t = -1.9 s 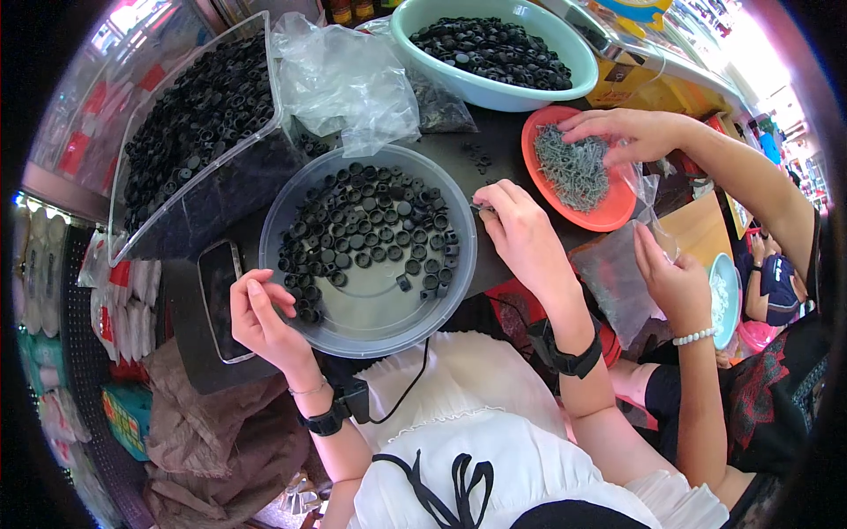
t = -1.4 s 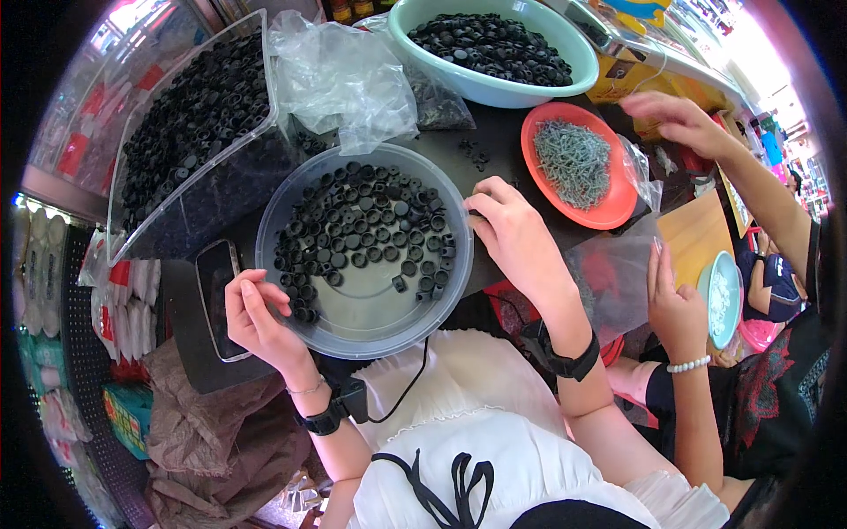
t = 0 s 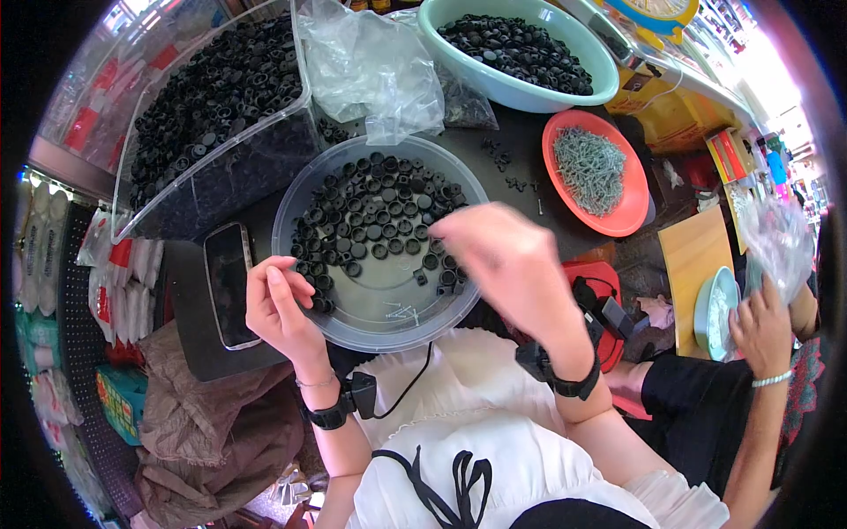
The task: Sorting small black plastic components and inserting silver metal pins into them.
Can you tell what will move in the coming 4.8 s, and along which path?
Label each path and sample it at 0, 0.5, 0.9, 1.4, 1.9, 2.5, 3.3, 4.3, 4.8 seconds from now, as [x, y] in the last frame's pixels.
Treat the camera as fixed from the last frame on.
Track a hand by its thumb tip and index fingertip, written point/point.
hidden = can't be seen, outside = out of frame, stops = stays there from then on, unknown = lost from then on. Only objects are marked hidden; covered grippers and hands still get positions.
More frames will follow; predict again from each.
black plastic cap: hidden hidden hidden hidden hidden hidden [409, 275] [406, 279] [442, 253]
left hand: [267, 266]/[291, 256] [277, 265]/[298, 257] [303, 251]/[318, 246] [343, 267]/[341, 228] [372, 216]/[377, 196] [366, 223]/[363, 215] [394, 292]/[400, 282] [405, 290]/[383, 246] [387, 273]/[384, 230]
right hand: [466, 250]/[454, 233] [542, 209]/[543, 198] [535, 205]/[537, 196] [518, 230]/[513, 214] [489, 249]/[492, 238] [463, 260]/[465, 244] [424, 280]/[423, 262] [420, 283]/[419, 269] [444, 275]/[442, 257]

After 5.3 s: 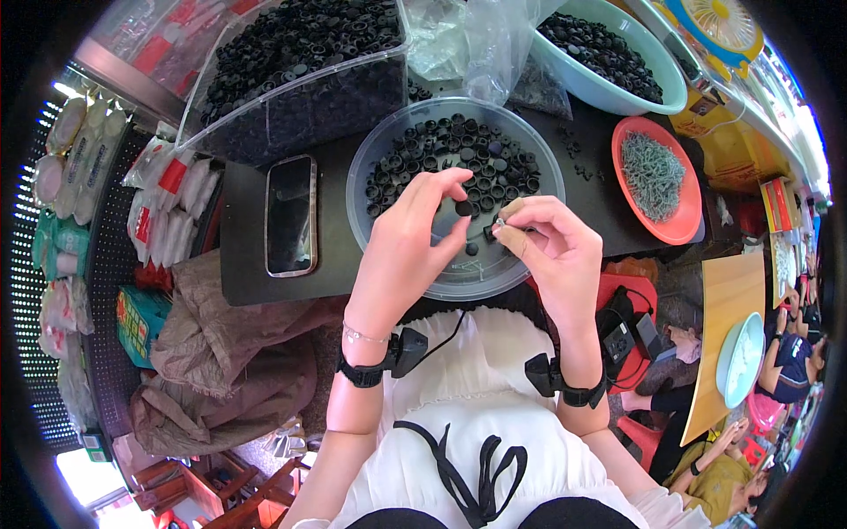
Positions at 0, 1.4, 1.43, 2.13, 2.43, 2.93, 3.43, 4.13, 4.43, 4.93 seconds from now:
orange bowl of pins: [656, 180] [656, 180] [656, 180] [656, 180] [656, 180] [656, 180] [656, 180] [646, 180] [620, 177] [618, 179]
black plastic cap: [500, 221] [508, 250] [508, 250] [506, 255] [510, 261] [526, 233] hidden hidden hidden hidden
black plastic cap: [464, 208] [496, 250] [496, 250] [496, 256] [503, 262] [522, 232] hidden hidden hidden hidden
left hand: [456, 222]/[464, 175] [492, 263]/[487, 215] [492, 263]/[486, 214] [494, 268]/[486, 226] [499, 271]/[486, 229] [479, 264]/[470, 220] [379, 232]/[373, 208] [384, 235]/[376, 212] [384, 236]/[377, 213] [409, 235]/[405, 210]
right hand: [498, 235]/[504, 216] [512, 252]/[512, 240] [513, 251]/[512, 241] [516, 258]/[516, 245] [519, 264]/[521, 248] [538, 230]/[530, 208] [657, 69]/[650, 51] [680, 178]/[678, 173] [639, 169]/[656, 153] [599, 151]/[609, 142]

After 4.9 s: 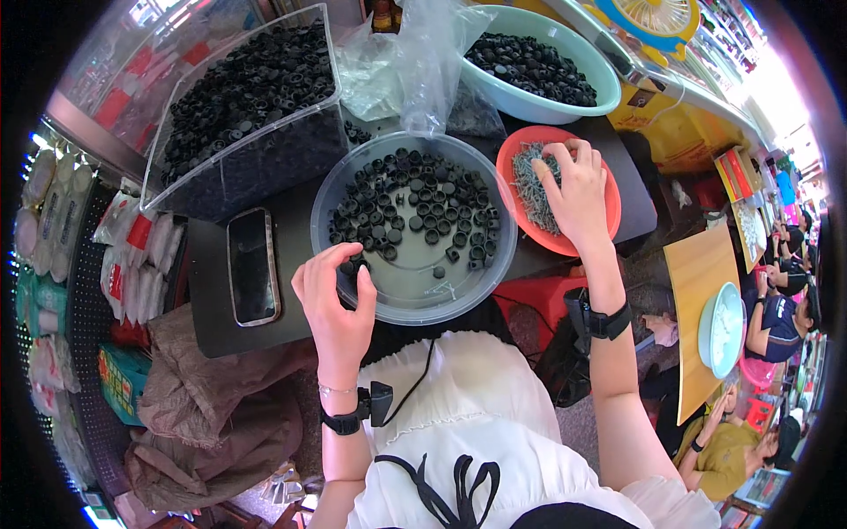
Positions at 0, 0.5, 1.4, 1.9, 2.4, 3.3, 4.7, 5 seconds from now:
handful of silver pins: hidden hidden hidden hidden hidden [566, 137] [410, 286] [410, 286]
left hand: [363, 274]/[356, 251] [358, 274]/[353, 252] [357, 275]/[356, 254] [359, 272]/[357, 253] [362, 266]/[360, 249] [356, 261]/[357, 245] [339, 253]/[331, 227] [382, 236]/[375, 201]
right hand: [538, 165]/[548, 153] [564, 192]/[575, 181] [531, 246]/[535, 241] [496, 238]/[498, 221] [526, 161]/[541, 147] [573, 103]/[567, 114] [430, 276]/[423, 267] [423, 282]/[419, 272]

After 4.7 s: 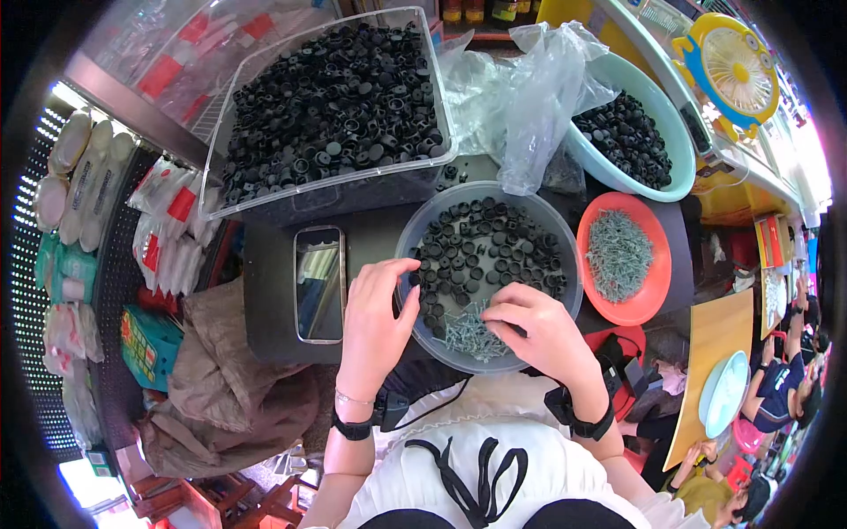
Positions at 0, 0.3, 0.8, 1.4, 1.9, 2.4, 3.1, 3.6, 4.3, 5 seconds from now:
left hand: [414, 293]/[410, 267] [459, 285]/[457, 250] [478, 264]/[477, 251] [474, 320]/[476, 294] [473, 322]/[475, 301] [482, 328]/[483, 309] [478, 330]/[480, 310] [465, 313]/[466, 293] [464, 317]/[464, 296] [470, 322]/[476, 291]
right hand: [495, 328]/[491, 319] [487, 332]/[486, 323] [493, 335]/[495, 324] [499, 318]/[503, 305] [498, 318]/[498, 304] [495, 321]/[491, 304] [491, 331]/[492, 308] [512, 312]/[506, 301] [503, 315]/[504, 306] [494, 325]/[495, 313]

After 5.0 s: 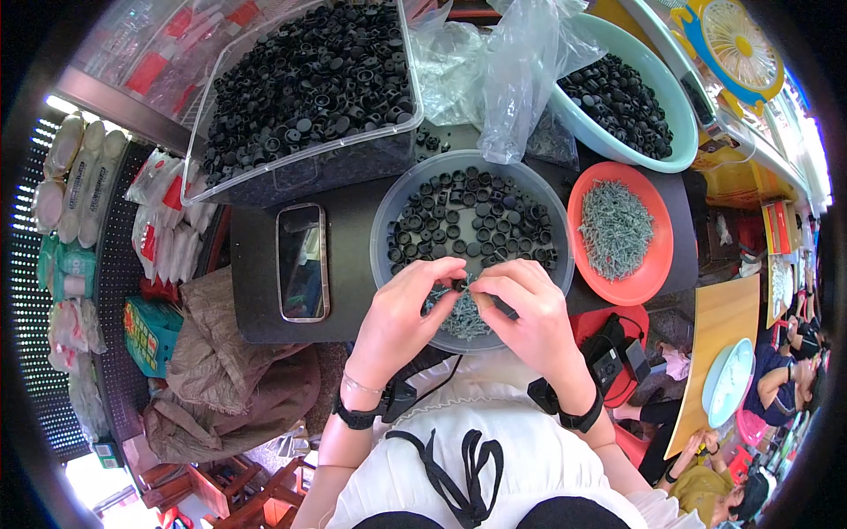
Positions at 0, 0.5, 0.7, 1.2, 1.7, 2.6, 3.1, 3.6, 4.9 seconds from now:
black plastic cap: [459, 283] [468, 283] [484, 274] [495, 276] [497, 271] [494, 281] [494, 302] [491, 305] hidden
black plastic cap: hidden hidden hidden hidden [419, 221] [484, 285] [486, 304] [486, 306] hidden
left hand: [454, 296]/[458, 262] [456, 297]/[462, 268] [424, 254]/[427, 234] [413, 231]/[411, 206] [418, 234]/[413, 214] [477, 293]/[479, 267] [488, 313]/[488, 282] [490, 312]/[488, 284] [332, 240]/[287, 212]
right hand: [479, 300]/[479, 286] [479, 301]/[483, 283] [486, 290]/[492, 276] [490, 299]/[494, 269] [498, 286]/[501, 269] [497, 301]/[501, 281] [504, 310]/[506, 297] [496, 304]/[503, 294] [506, 305]/[506, 288]

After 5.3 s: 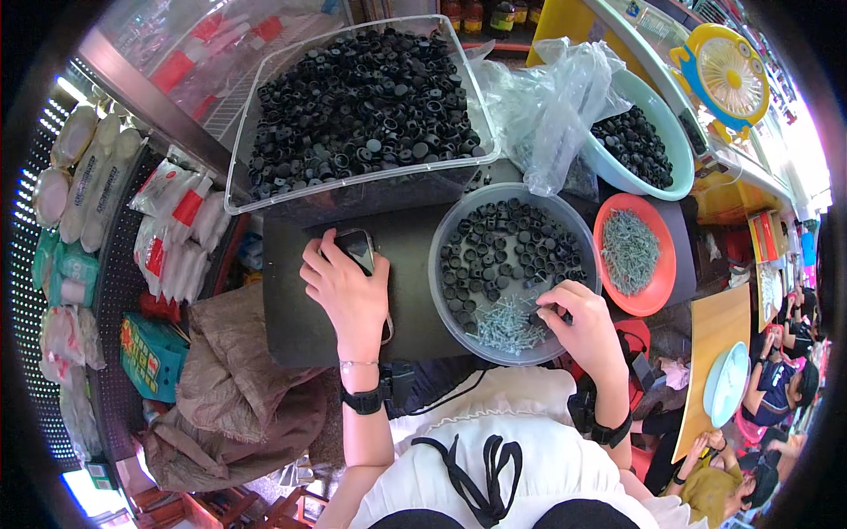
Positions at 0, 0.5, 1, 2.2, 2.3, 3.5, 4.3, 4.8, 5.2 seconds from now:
black plastic cap: hidden hidden hidden [504, 280] [505, 280] [505, 295] [495, 294] stops
left hand: [374, 260]/[331, 232] [374, 262]/[331, 231] [464, 253]/[466, 221] [497, 288]/[494, 268] [498, 291]/[496, 270] [501, 304]/[505, 287] [482, 314]/[486, 284] [487, 312]/[485, 287] [486, 316]/[485, 291]
right hand: [543, 315]/[545, 305] [525, 311]/[527, 301] [528, 306]/[530, 300] [525, 301]/[531, 283] [524, 301]/[530, 284] [521, 301]/[525, 292] [502, 314]/[506, 298] [506, 309]/[508, 293] [507, 310]/[514, 299]

